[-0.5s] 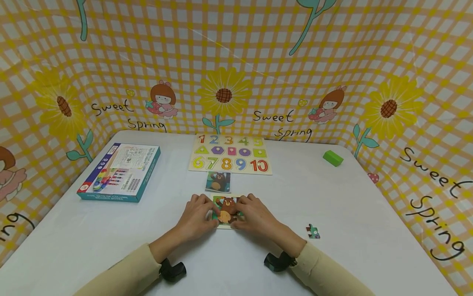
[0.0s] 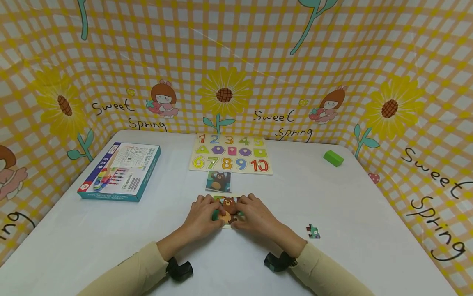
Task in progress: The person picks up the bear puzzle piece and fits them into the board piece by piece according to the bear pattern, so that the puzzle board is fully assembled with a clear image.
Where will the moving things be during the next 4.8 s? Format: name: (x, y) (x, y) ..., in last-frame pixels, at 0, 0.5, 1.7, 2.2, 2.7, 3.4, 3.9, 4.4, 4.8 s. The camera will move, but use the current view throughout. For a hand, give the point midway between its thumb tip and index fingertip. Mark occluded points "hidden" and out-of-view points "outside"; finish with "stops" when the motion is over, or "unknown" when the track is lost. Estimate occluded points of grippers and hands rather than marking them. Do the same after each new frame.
green and brown corner puzzle piece: (313, 232) (313, 232) hidden (313, 232) (313, 231) (296, 230) (263, 225) (245, 222) (241, 220)
right hand: (245, 219) (245, 219) (315, 222) (326, 231) (327, 232) (310, 230) (280, 225) (262, 221) (257, 220)

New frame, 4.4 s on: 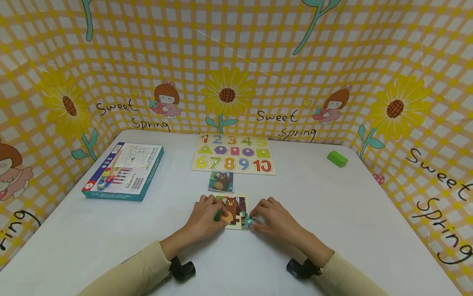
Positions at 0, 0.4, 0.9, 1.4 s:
left hand: (239, 219) (239, 219) (239, 218) (249, 219)

